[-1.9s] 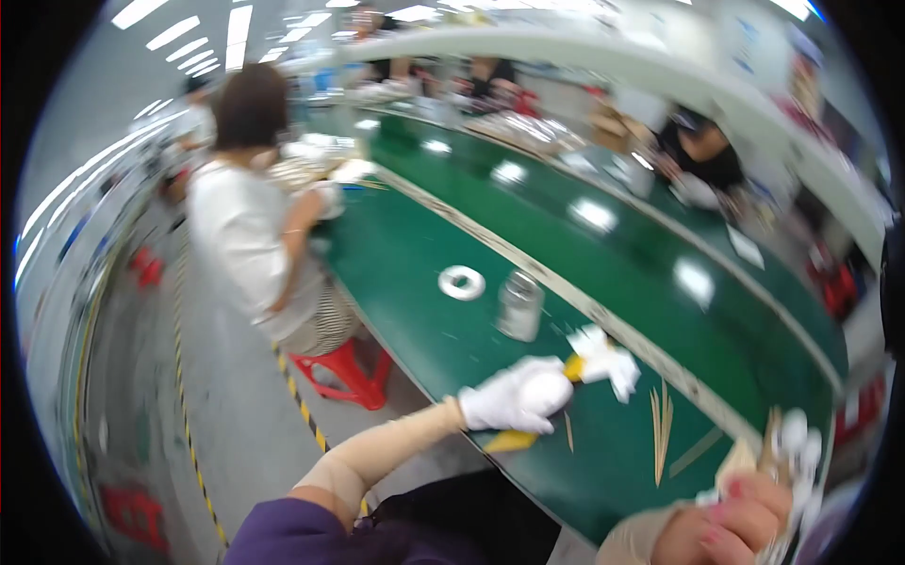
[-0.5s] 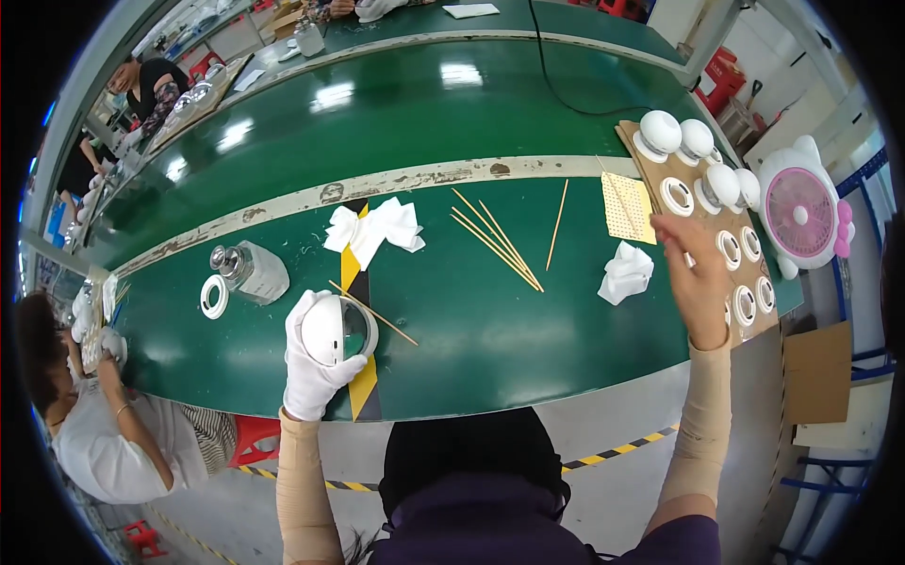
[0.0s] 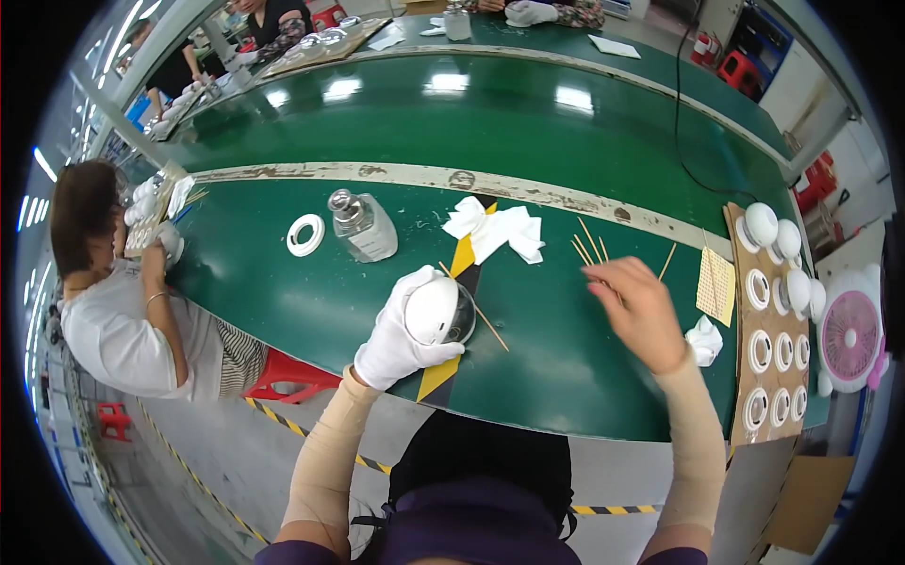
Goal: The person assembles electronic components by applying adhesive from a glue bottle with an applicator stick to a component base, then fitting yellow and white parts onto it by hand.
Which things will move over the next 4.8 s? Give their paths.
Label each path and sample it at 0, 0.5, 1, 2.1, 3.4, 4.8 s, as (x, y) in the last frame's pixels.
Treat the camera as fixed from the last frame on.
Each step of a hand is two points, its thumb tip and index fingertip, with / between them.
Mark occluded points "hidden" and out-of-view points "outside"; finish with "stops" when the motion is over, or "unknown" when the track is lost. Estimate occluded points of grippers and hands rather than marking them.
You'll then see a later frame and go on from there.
white and black spherical device: (440, 312) (445, 309) (454, 310) stops
small white wipe: (525, 236) (500, 207) (350, 206) (347, 200) (357, 198) (472, 328)
left hand: (460, 352)/(427, 270) (467, 347)/(434, 267) (478, 348)/(443, 268) (473, 350)/(443, 270) (480, 345)/(452, 265) (478, 342)/(444, 263)
right hand: (595, 288)/(593, 272) (510, 210)/(509, 211) (355, 216)/(357, 204) (349, 193)/(358, 190) (361, 191)/(363, 187) (464, 330)/(469, 324)

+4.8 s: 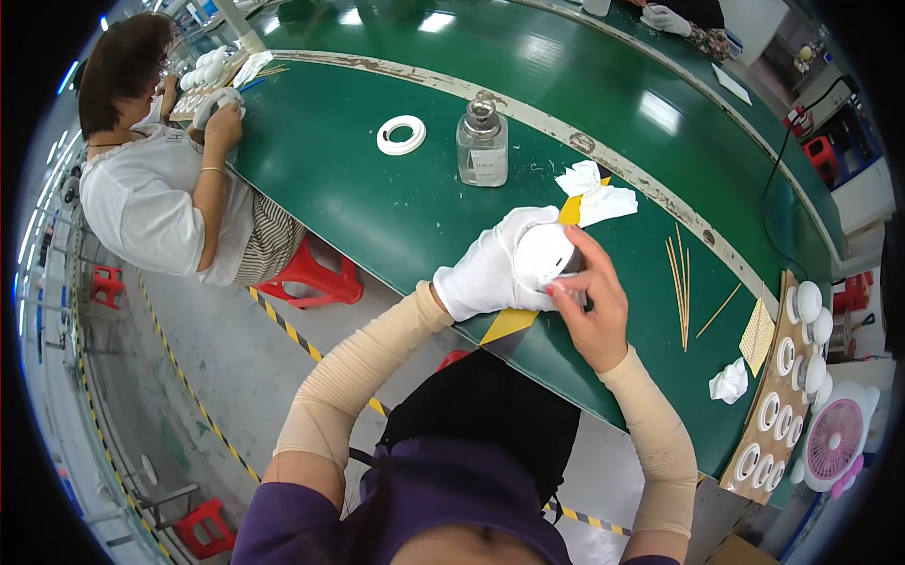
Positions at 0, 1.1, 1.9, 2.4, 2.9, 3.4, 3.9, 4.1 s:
small white wipe: (563, 287) (569, 252) (539, 298) (569, 254) (560, 279) (560, 269) (556, 275) (560, 276)
right hand: (552, 286)/(562, 282) (561, 267)/(573, 267) (533, 289)/(550, 288) (566, 260)/(573, 258) (556, 279)/(565, 274) stops

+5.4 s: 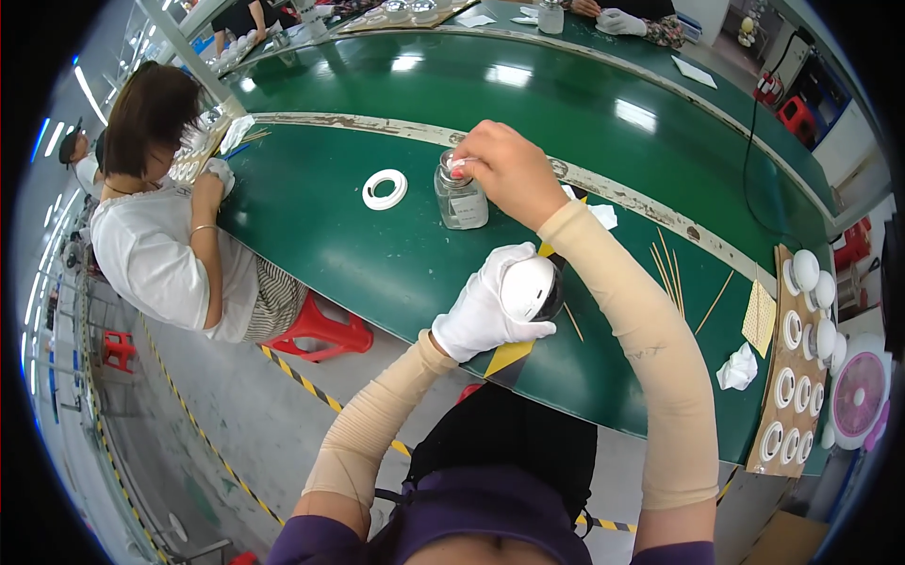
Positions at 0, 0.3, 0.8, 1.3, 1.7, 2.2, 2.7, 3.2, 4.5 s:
white and black spherical device: (532, 290) (523, 291) (519, 294) (511, 292) (504, 292) (511, 289) (515, 293) (518, 294) (523, 288)
small white wipe: (457, 167) (552, 302) (550, 274) (531, 262) (527, 268) (540, 273) (537, 251) (541, 257) (563, 246)
left hand: (547, 332)/(530, 251) (544, 336)/(524, 252) (537, 339)/(519, 258) (535, 332)/(508, 251) (527, 328)/(504, 254) (530, 332)/(507, 249) (535, 332)/(511, 253) (543, 328)/(506, 256) (543, 321)/(508, 249)
right hand: (460, 167)/(462, 157) (552, 306)/(557, 300) (546, 272)/(549, 269) (527, 269)/(542, 266) (520, 274)/(536, 272) (537, 270)/(546, 268) (532, 256)/(542, 259) (539, 261)/(540, 268) (551, 234)/(556, 237)

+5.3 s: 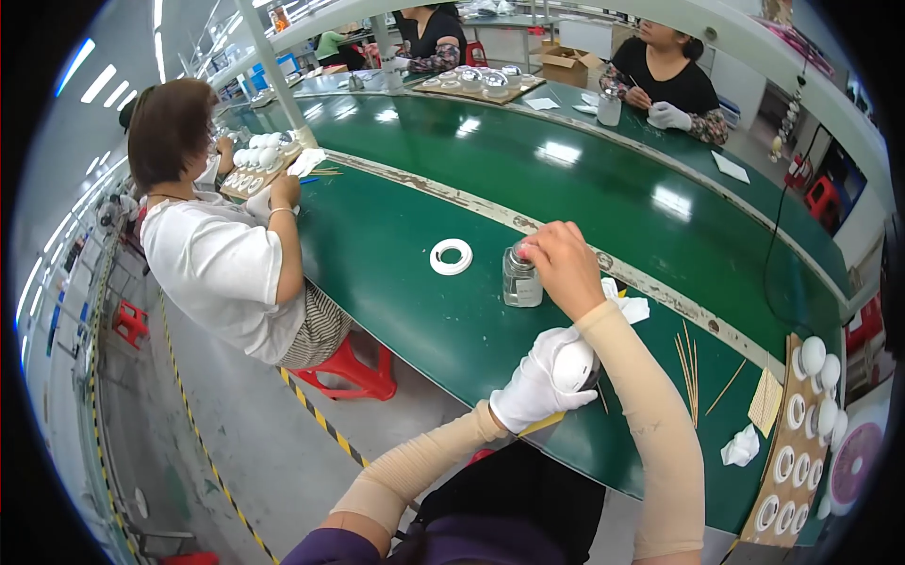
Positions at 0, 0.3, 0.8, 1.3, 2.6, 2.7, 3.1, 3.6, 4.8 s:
white and black spherical device: (575, 367) (579, 361) (573, 360) (569, 360) (566, 351) (565, 353) (560, 357) stops
small white wipe: (522, 250) (534, 246) (576, 385) (583, 376) (578, 371) (575, 360) (586, 361) (583, 365) (575, 391)
left hand: (590, 394)/(576, 330) (592, 395)/(581, 323) (580, 396)/(571, 326) (579, 394)/(567, 328) (581, 391)/(569, 318) (582, 389)/(571, 320) (576, 392)/(564, 322) (572, 397)/(558, 326) (572, 400)/(563, 322)
right hand: (529, 250)/(529, 245) (547, 248)/(542, 240) (572, 384)/(576, 380) (580, 370)/(585, 373) (582, 361)/(587, 362) (573, 358)/(581, 361) (584, 351)/(588, 356) (581, 360)/(586, 363) (581, 373)/(580, 379)

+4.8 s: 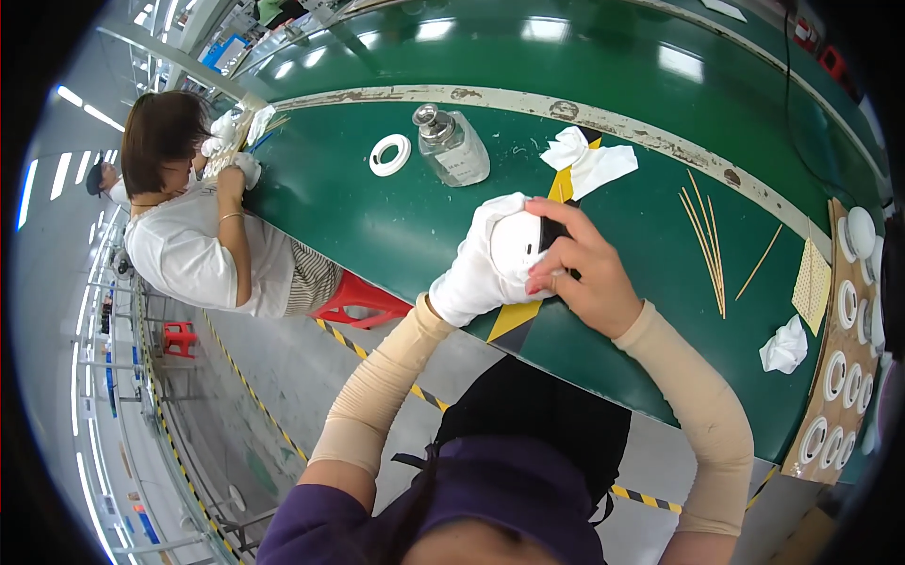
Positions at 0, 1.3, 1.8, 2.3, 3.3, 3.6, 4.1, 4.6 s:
small white wipe: (540, 285) (539, 286) (547, 262) (562, 269) (564, 266) (562, 279) (566, 273) (569, 268)

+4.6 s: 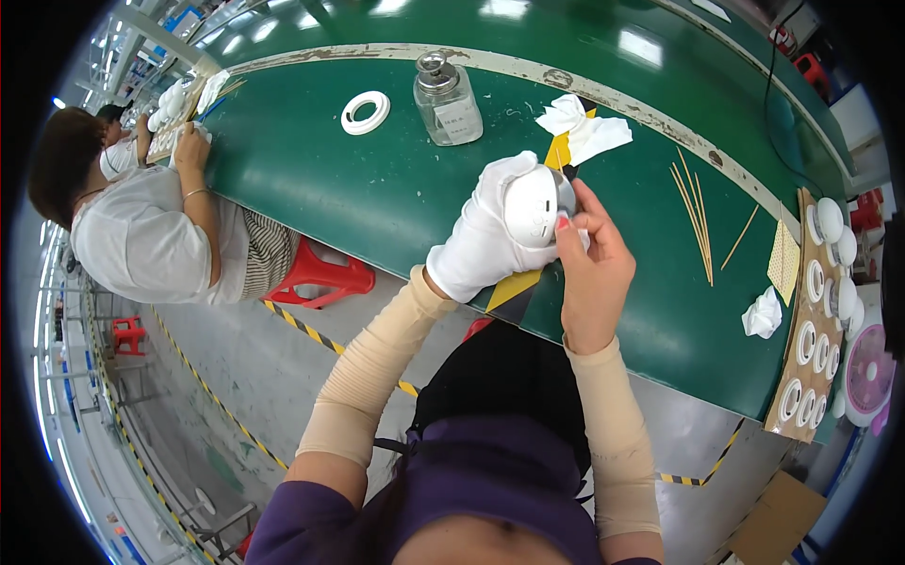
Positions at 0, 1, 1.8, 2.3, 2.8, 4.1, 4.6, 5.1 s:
small white wipe: (575, 232) (506, 67) (575, 229) (563, 217) (560, 224) (557, 212) stops
right hand: (559, 220)/(564, 222) (495, 70)/(499, 62) (572, 241)/(577, 232) (550, 220)/(562, 217) (557, 228)/(565, 218) (551, 215)/(562, 219) (553, 223)/(567, 228) (553, 230)/(569, 234)

